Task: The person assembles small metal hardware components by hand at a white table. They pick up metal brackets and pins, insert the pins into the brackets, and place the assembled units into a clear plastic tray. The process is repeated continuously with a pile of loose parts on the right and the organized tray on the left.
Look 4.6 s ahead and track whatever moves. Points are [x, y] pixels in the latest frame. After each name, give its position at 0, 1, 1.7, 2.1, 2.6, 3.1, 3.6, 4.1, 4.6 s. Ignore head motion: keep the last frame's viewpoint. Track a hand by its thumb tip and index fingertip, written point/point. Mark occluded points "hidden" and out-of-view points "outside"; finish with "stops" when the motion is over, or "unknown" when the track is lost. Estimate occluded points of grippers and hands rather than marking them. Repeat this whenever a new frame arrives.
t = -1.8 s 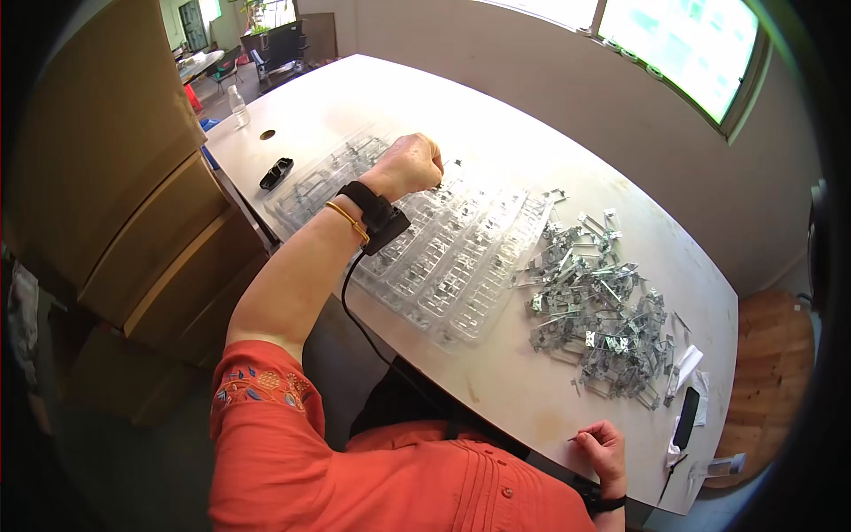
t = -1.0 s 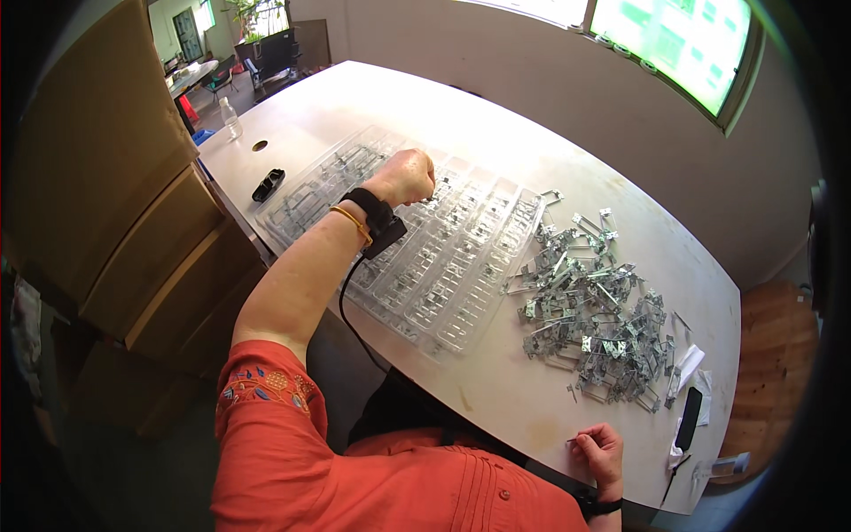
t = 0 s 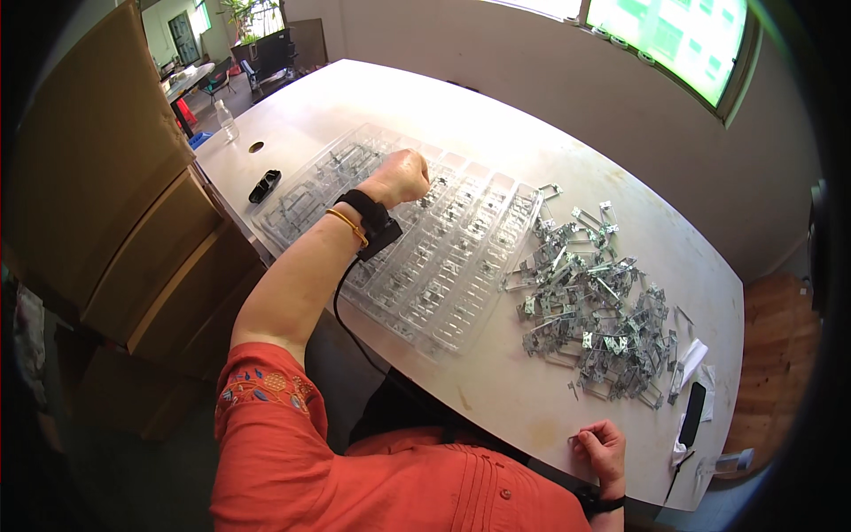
left hand: [419, 183]/[421, 187] [490, 424]/[488, 420] [500, 414]/[470, 416] [502, 421]/[478, 422] [504, 421]/[476, 421] [499, 422]/[474, 424] [525, 389]/[529, 370] [519, 353]/[539, 331] [509, 365]/[523, 354]

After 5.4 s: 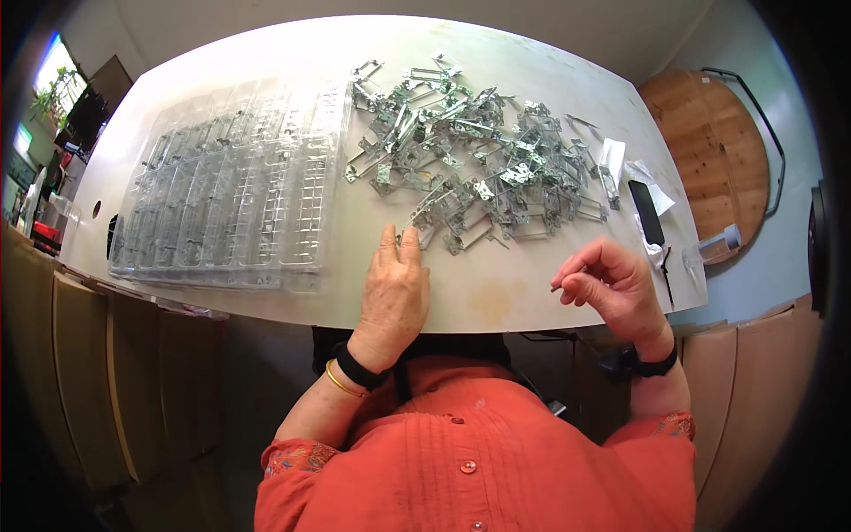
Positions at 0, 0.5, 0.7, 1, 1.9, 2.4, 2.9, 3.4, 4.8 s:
metal bracket with wire arms: [427, 215] [424, 219] [424, 218] [422, 220] [419, 231] [423, 225] [439, 226] [435, 239] [442, 262]
thin metal pin tool: [556, 287] [524, 223] [515, 202] [510, 192] [496, 230] stops
left hand: [419, 272]/[410, 226] [417, 280]/[409, 235] [416, 279]/[409, 236] [410, 281]/[406, 238] [400, 282]/[402, 239] [410, 244]/[403, 211] [421, 236]/[418, 231] [411, 248]/[411, 243] [420, 263]/[420, 267]
right hand: [567, 279]/[569, 275] [535, 210]/[537, 207] [523, 189]/[525, 188] [519, 181]/[521, 180] [501, 220]/[501, 220] stops

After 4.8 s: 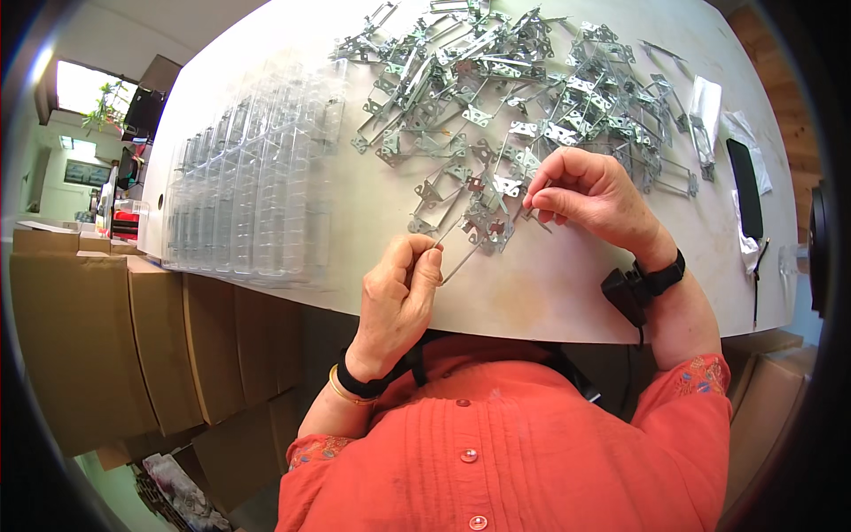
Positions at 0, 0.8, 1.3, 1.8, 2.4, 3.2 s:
metal bracket with wire arms: [457, 250] [499, 316] [407, 222] [478, 270] [466, 260] [482, 271]
thin metal pin tool: [528, 209] [529, 205] [537, 186] [528, 202] [518, 233] [514, 232]
left hand: [433, 250]/[436, 252] [462, 302]/[469, 308] [392, 230]/[397, 227] [454, 263]/[462, 269] [449, 253]/[453, 263] [464, 259]/[468, 270]
right hand: [535, 199]/[533, 194] [538, 194]/[536, 189] [550, 174]/[546, 168] [540, 195]/[535, 186] [525, 229]/[526, 221] [522, 232]/[521, 223]

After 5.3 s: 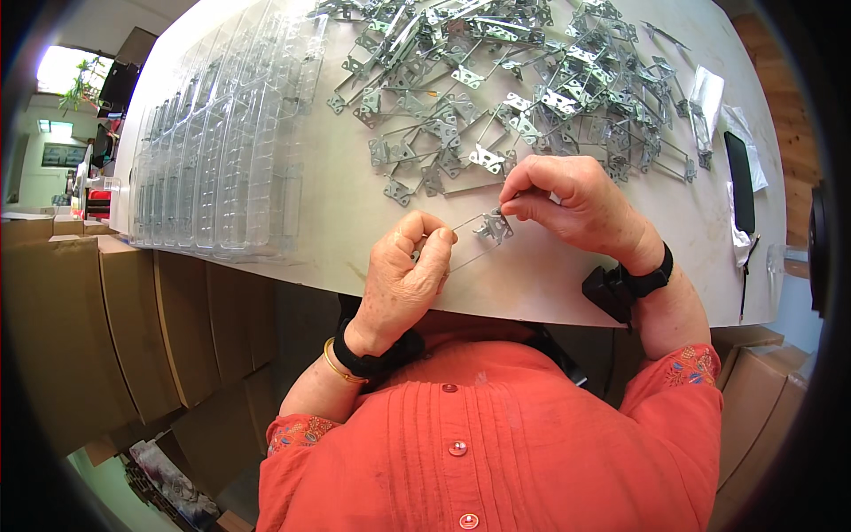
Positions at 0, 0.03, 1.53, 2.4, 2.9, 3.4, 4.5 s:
metal bracket with wire arms: [467, 243] [467, 243] [459, 236] [458, 233] hidden hidden [439, 242]
thin metal pin tool: [503, 207] [503, 207] [503, 203] [503, 217] [503, 213] [502, 215] [495, 240]
right hand: [512, 210]/[511, 198] [511, 209]/[511, 198] [513, 201]/[514, 192] [512, 217]/[517, 205] [511, 220]/[517, 206] [510, 219]/[517, 207] [512, 248]/[520, 237]

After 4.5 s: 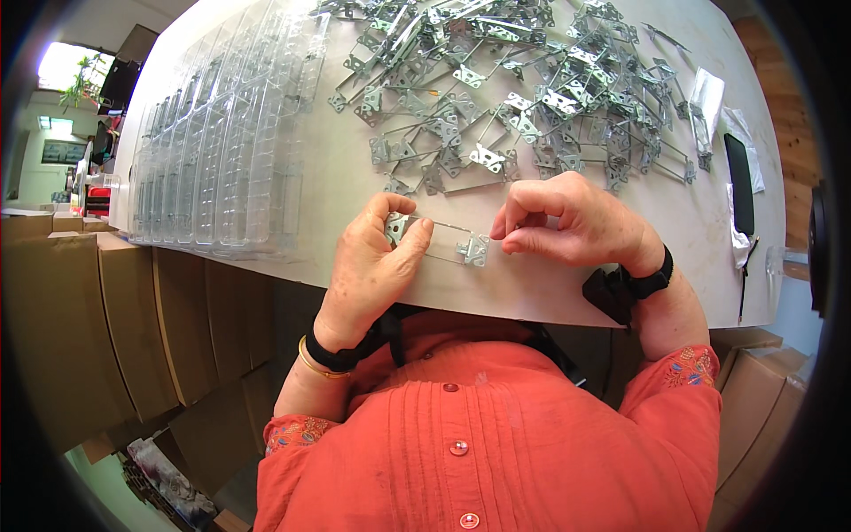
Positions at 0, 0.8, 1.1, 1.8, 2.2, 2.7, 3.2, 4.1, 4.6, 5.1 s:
metal bracket with wire arms: [439, 241] [442, 245] [435, 241] [461, 230] [474, 230] [478, 238] [475, 243] stops
thin metal pin tool: [495, 239] [507, 231] [506, 225] [510, 201] [519, 174] [523, 173] [512, 189] [496, 205] stops
left hand: [424, 221]/[412, 213] [434, 234]/[417, 203] [458, 241]/[406, 227] [480, 255]/[465, 243] [469, 260]/[462, 258] [468, 265]/[469, 236] [465, 265]/[465, 220] [466, 265]/[464, 226] stops
right hand: [511, 248]/[520, 236] [512, 225]/[521, 217] [510, 217]/[520, 211] [510, 203]/[517, 194] [518, 183]/[510, 169] [516, 183]/[501, 174] [516, 194]/[512, 188] [506, 209]/[507, 199] stops

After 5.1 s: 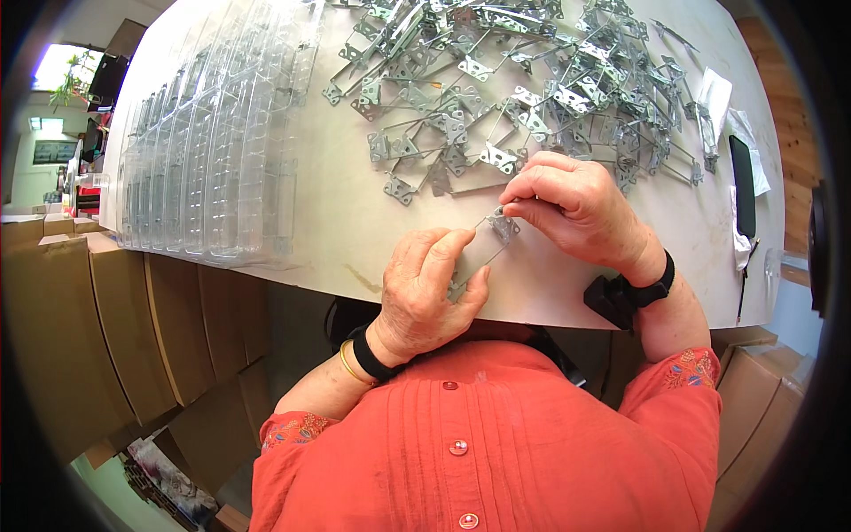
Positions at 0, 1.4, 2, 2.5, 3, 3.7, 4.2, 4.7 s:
right hand: [512, 211]/[514, 204] [518, 220]/[523, 211] [518, 224]/[521, 212] [515, 221]/[520, 212] [515, 220]/[516, 210] [514, 218]/[520, 209] [519, 217]/[522, 208] [526, 206]/[531, 199]

